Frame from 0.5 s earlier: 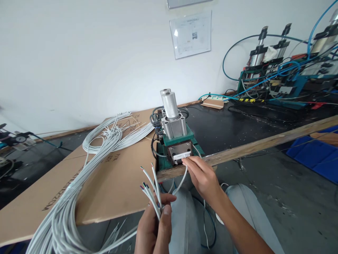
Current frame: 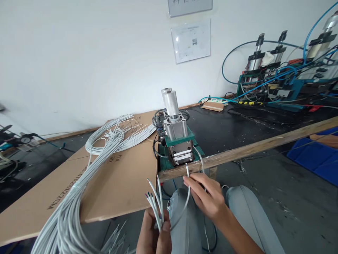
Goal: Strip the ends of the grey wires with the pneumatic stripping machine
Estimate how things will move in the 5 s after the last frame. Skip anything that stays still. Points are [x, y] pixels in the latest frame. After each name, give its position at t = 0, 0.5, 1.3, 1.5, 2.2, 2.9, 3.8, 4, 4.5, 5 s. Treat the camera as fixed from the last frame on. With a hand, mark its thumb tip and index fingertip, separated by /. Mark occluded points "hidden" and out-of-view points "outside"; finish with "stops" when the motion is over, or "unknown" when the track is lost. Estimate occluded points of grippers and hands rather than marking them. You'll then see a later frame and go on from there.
bunch of grey wires: [157, 212] [156, 226] [154, 231] [162, 242] [162, 251] [163, 250] [174, 246] [169, 246] [162, 246] [174, 245]
single grey wire: hidden hidden [180, 248] outside outside outside outside outside outside outside

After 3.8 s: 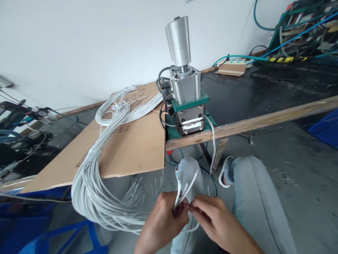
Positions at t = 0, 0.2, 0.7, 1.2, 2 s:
bunch of grey wires: [181, 198] [176, 197] [170, 197] [181, 197] [171, 198]
single grey wire: [194, 226] [191, 224] [186, 223] [191, 225] [182, 220]
left hand: [183, 209]/[182, 216] [186, 202]/[184, 213] [180, 206]/[178, 213] [179, 210]/[182, 214] [183, 194]/[181, 209]
right hand: [191, 208]/[191, 219] [187, 202]/[190, 216] [182, 206]/[184, 219] [190, 206]/[188, 217] [183, 202]/[181, 214]

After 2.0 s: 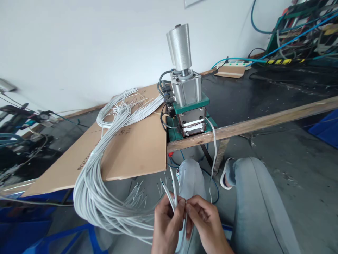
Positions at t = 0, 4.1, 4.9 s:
bunch of grey wires: [173, 200] [166, 198] [160, 192]
left hand: [185, 196]/[183, 211] [170, 206]/[174, 208] [167, 195]/[172, 203]
right hand: [185, 204]/[183, 216] [181, 189]/[171, 186] [186, 190]/[185, 205]

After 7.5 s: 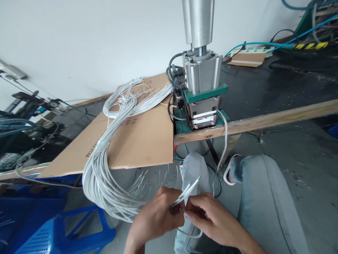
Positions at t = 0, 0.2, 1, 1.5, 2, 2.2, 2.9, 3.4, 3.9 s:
bunch of grey wires: [183, 196] [179, 192] [169, 189] [169, 188] [168, 186] [171, 187] [178, 187] [171, 189] [171, 188]
single grey wire: [199, 231] [200, 227] [188, 223] [188, 223] [190, 222] [192, 223] [189, 226] [189, 221] [189, 219]
left hand: [175, 215]/[176, 217] [182, 209]/[181, 213] [180, 192]/[180, 205] [178, 190]/[180, 200] [178, 189]/[179, 198] [181, 191]/[181, 202] [180, 203]/[179, 206] [181, 188]/[183, 202] [181, 188]/[183, 198]
right hand: [185, 214]/[192, 223] [184, 209]/[192, 218] [185, 198]/[184, 210] [184, 199]/[184, 208] [184, 197]/[184, 208] [184, 196]/[185, 208] [188, 207]/[188, 215] [185, 195]/[185, 208] [186, 195]/[185, 207]

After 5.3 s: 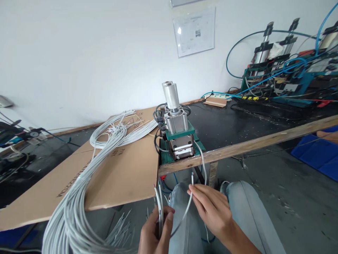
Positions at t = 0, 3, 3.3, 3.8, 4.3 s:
bunch of grey wires: hidden [158, 228] [160, 225] [164, 226] [155, 220]
single grey wire: hidden hidden hidden [174, 215] [168, 241]
right hand: [194, 195]/[187, 187] [178, 216]/[166, 218] [177, 222]/[164, 221] [179, 215]/[171, 210] [167, 241]/outside

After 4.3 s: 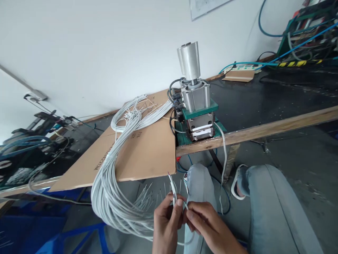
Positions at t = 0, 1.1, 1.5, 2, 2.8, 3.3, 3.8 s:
bunch of grey wires: [174, 192] [170, 206] [175, 205] [174, 199] [172, 200] [174, 199] [176, 195]
single grey wire: [187, 209] [184, 220] [189, 222] [189, 226] [188, 226] [190, 228] [190, 223]
left hand: [181, 198]/[185, 207] [181, 211]/[180, 220] [184, 221]/[186, 223] [185, 201]/[182, 215] [183, 205]/[182, 212] [186, 204]/[182, 210] [185, 199]/[186, 208]
right hand: [187, 209]/[195, 230] [182, 220]/[188, 236] [189, 221]/[201, 234] [187, 208]/[186, 225] [187, 209]/[185, 225] [186, 208]/[185, 224] [186, 205]/[186, 220]

